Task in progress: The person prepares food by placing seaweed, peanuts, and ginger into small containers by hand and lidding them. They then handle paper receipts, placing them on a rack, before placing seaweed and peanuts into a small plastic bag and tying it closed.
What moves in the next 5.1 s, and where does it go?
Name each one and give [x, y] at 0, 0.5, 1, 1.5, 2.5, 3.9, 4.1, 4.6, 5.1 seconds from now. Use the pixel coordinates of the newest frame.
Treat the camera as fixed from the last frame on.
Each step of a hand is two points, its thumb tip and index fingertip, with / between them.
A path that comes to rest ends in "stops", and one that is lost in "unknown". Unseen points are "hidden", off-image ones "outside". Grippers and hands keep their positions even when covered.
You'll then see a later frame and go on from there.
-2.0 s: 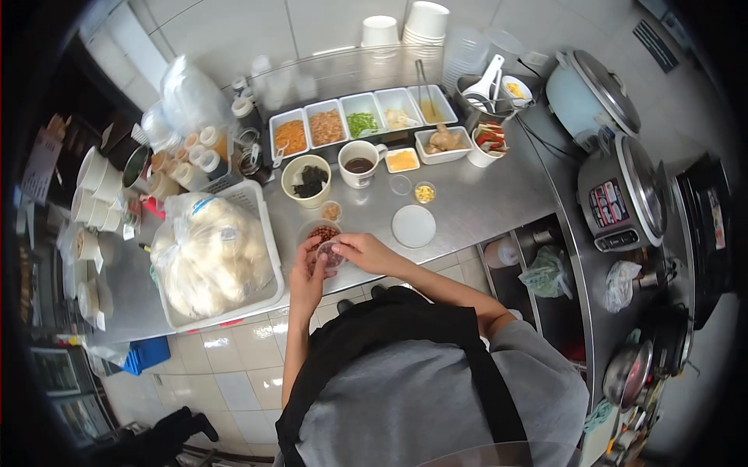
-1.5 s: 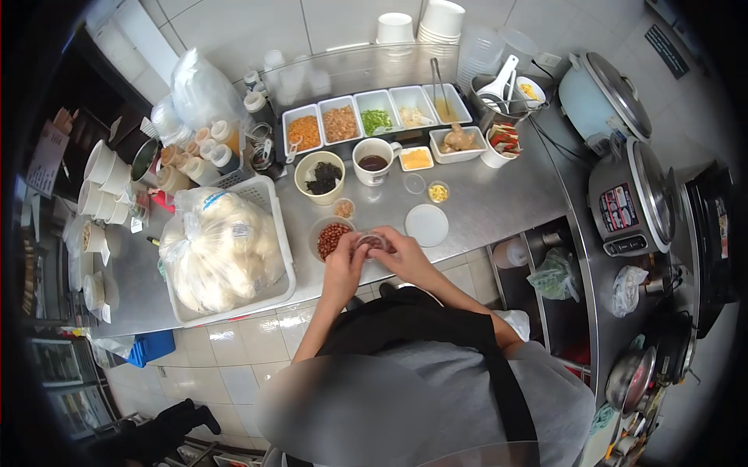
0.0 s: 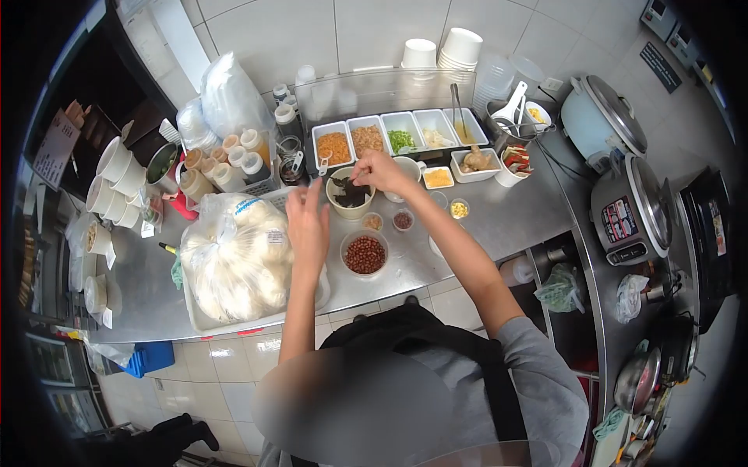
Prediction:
small hinged-lid cup with yellow bits: [459, 209] [459, 209] [459, 209] [459, 209] [351, 243] [383, 209] [379, 211] [373, 208] [370, 209]
pinch of dark seaweed: [349, 184] [439, 188] [458, 208] [463, 207] [350, 240] [383, 206] [378, 209] hidden hidden
left hand: [326, 206]/[324, 190] [432, 195]/[431, 193] [458, 209]/[455, 215] [460, 210]/[454, 208] [339, 242]/[340, 236] [378, 205]/[372, 196] [379, 210]/[371, 199] [364, 212]/[361, 202] [370, 216]/[362, 201]
right hand: [356, 186]/[355, 178] [448, 191]/[447, 185] [463, 207]/[466, 203] [467, 209]/[470, 205] [362, 179]/[364, 177] [389, 199]/[385, 195] [378, 184]/[370, 179] [388, 200]/[378, 197] [394, 204]/[384, 200]

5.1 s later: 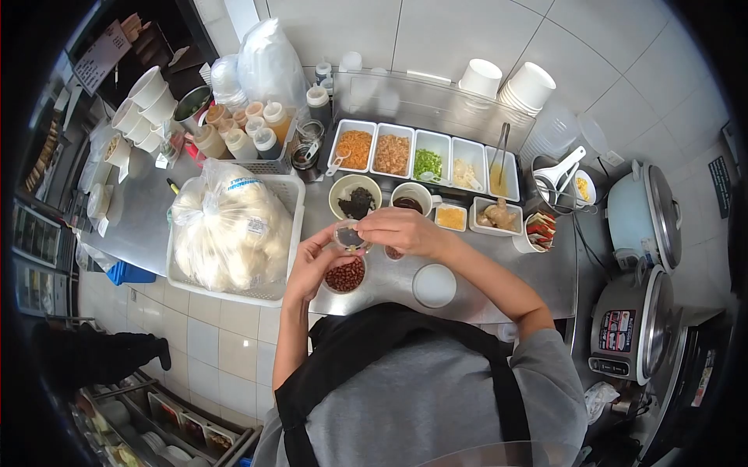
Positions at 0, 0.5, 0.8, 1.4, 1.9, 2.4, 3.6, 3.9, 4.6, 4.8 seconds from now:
small hinged-lid cup with yellow bits: [351, 238] [353, 240] [351, 247] [355, 235] [351, 233] [350, 230] [359, 243] [368, 255] [388, 285] [399, 252]
left hand: [348, 246]/[349, 225] [351, 254]/[352, 227] [342, 259]/[345, 233] [344, 238]/[350, 230] [345, 234]/[349, 226] [334, 221]/[346, 224] [356, 241]/[354, 233] [364, 259]/[362, 250] [386, 296]/[380, 270] [375, 289]/[351, 250]
right hand: [377, 243]/[368, 236] [380, 251]/[357, 249] [377, 259]/[356, 258] [370, 252]/[371, 249] [363, 235]/[358, 229] [350, 248]/[354, 218] [365, 237]/[362, 227] [373, 265]/[368, 249] [396, 290]/[393, 272] [403, 260]/[402, 247]

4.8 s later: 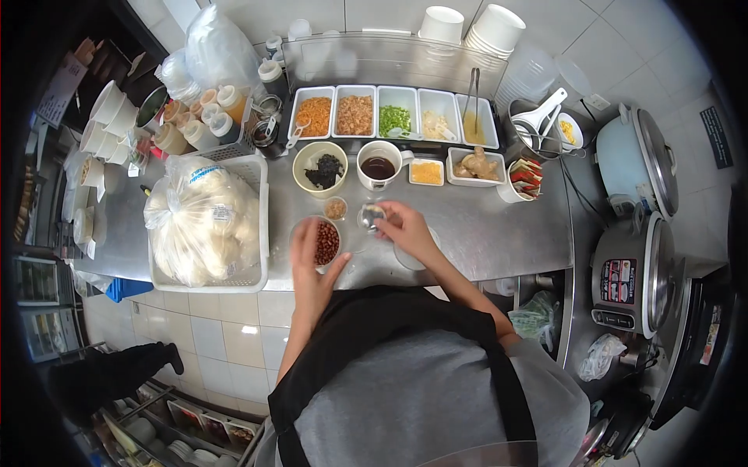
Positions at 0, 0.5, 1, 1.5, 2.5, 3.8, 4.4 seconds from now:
round plastic tub of peanuts: [319, 243] [316, 237] [317, 255] [313, 177] outside [382, 62] [382, 62]
round white plastic lid: [416, 249] [412, 250] [326, 252] [328, 171] outside [382, 57] [382, 57]
cream paper bowl of seaweed: [320, 168] [320, 168] [320, 168] [320, 168] [320, 168] [320, 168] [286, 189]
left hand: [348, 259]/[316, 221] [338, 256]/[283, 231] [345, 277]/[300, 240] [326, 212]/[299, 138] [364, 13]/outside [299, 103]/[292, 87] [258, 209]/[280, 196]
right hand: [376, 224]/[374, 210] [409, 276]/[400, 231] [324, 295]/[305, 233] [329, 231]/[298, 157] [385, 13]/outside [342, 29]/[351, 27] [315, 199]/[309, 195]

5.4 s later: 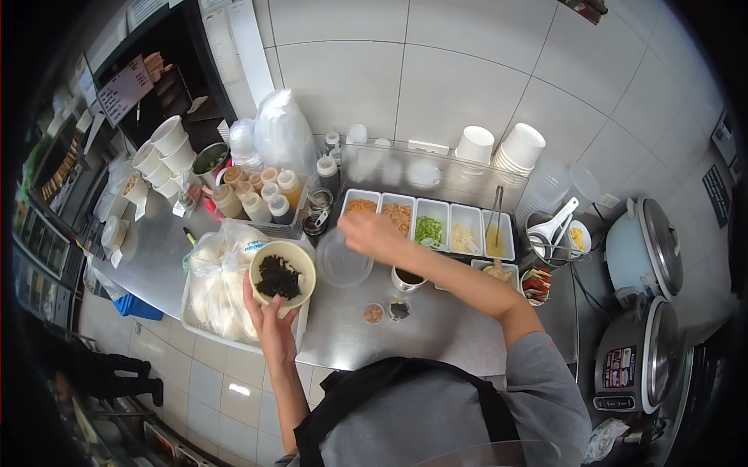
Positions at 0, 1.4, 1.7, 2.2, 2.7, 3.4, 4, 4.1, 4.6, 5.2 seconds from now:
cream paper bowl of seaweed: [282, 276] [395, 187] [434, 125] [426, 157] [423, 163] stops
large clear round lid: [345, 257] [397, 183] [437, 122] [427, 153] [424, 157] [428, 154] [428, 154] [428, 154] hidden hidden
white paper cup of sachets: [535, 286] [535, 286] [535, 286] [535, 286] [535, 286] [535, 287] [510, 198] [479, 147] [433, 133] [433, 133]
left hand: [279, 298]/[250, 273] [378, 159]/[384, 155] [400, 126]/[399, 115] [398, 164]/[400, 156] [395, 164]/[398, 154] [396, 161]/[399, 152] [397, 163]/[400, 152] [397, 164]/[400, 152] [391, 160]/[398, 143] [375, 318]/[371, 304]
right hand: [350, 235]/[352, 230] [414, 161]/[408, 161] [452, 110]/[452, 108] [438, 145]/[437, 141] [413, 159]/[418, 151] [526, 306]/[531, 301] [520, 222]/[527, 222] [489, 173]/[496, 173] [449, 143]/[454, 145] [415, 327]/[416, 306]

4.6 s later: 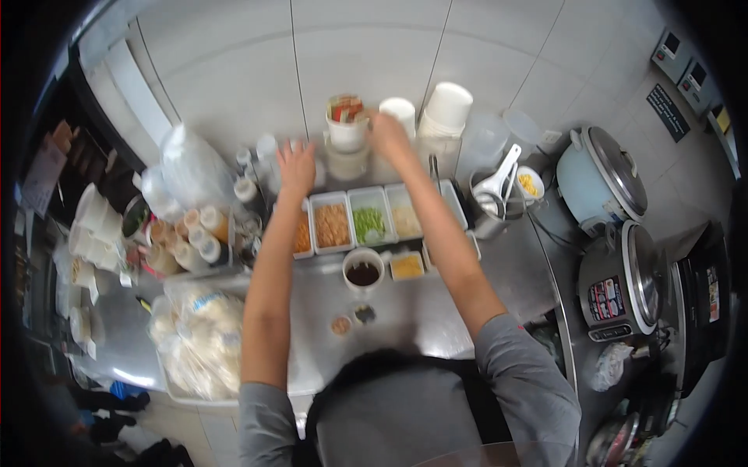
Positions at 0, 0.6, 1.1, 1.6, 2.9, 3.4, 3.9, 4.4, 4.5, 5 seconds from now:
small hinged-lid cup with yellow bits: [365, 314] [365, 314] [371, 318] [328, 387] hidden hidden hidden hidden hidden hidden
small clear cup of tan ginger bits: [340, 325] [340, 327] [366, 314] [323, 380] [122, 337] [85, 339] [85, 339] hidden hidden hidden
small clear plastic bag: hidden hidden hidden hidden hidden [37, 278] [71, 328] [83, 349] [79, 342] [71, 347]
left hand: [309, 161]/[310, 141] [343, 332]/[334, 321] [376, 328]/[368, 315] [341, 407]/[323, 389] [132, 345]/[119, 336] [57, 303]/[71, 283] [70, 314]/[69, 315] [79, 339]/[84, 339] [72, 341]/[78, 341] [67, 348]/[76, 350]
right hand: [365, 126]/[370, 127] [385, 329]/[379, 309] [368, 330]/[371, 301] [334, 403]/[315, 365] [155, 139]/[160, 139] [49, 308]/[48, 302] [70, 325]/[73, 321] [71, 333]/[74, 333] [74, 332]/[76, 333] [65, 339]/[73, 347]

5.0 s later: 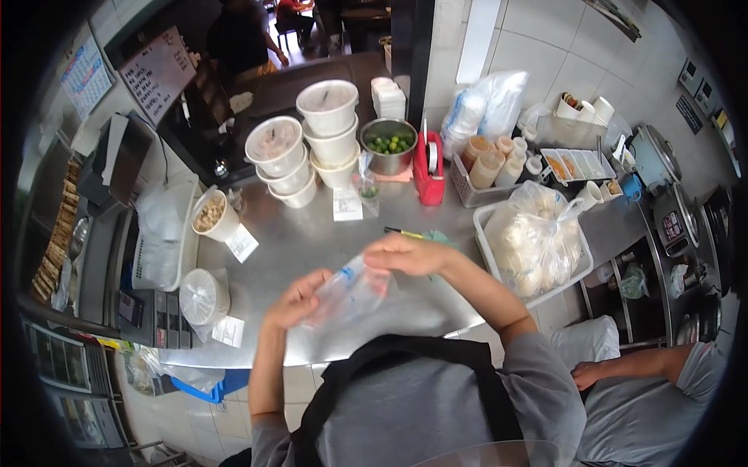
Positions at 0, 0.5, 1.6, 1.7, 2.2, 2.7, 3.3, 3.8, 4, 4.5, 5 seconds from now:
small clear plastic bag: [348, 293] [310, 271] [347, 269] [351, 270] [360, 265] [354, 256] [336, 266] [364, 248] [355, 260] [348, 254] [364, 266]
left hand: [319, 303]/[334, 304] [292, 280]/[288, 290] [347, 291]/[342, 256] [340, 288]/[329, 250] [372, 277]/[360, 264] [367, 277]/[360, 270] [373, 273]/[359, 255] [362, 260]/[359, 255] [363, 263]/[361, 256] [363, 259]/[360, 257] [364, 272]/[358, 264]
right hand: [363, 269]/[379, 284] [352, 275]/[349, 261] [360, 275]/[356, 271] [360, 275]/[354, 271] [358, 235]/[349, 233] [348, 270]/[351, 265] [343, 279]/[338, 254] [361, 252]/[358, 247] [352, 279]/[354, 260] [349, 258]/[343, 248] [375, 266]/[366, 242]

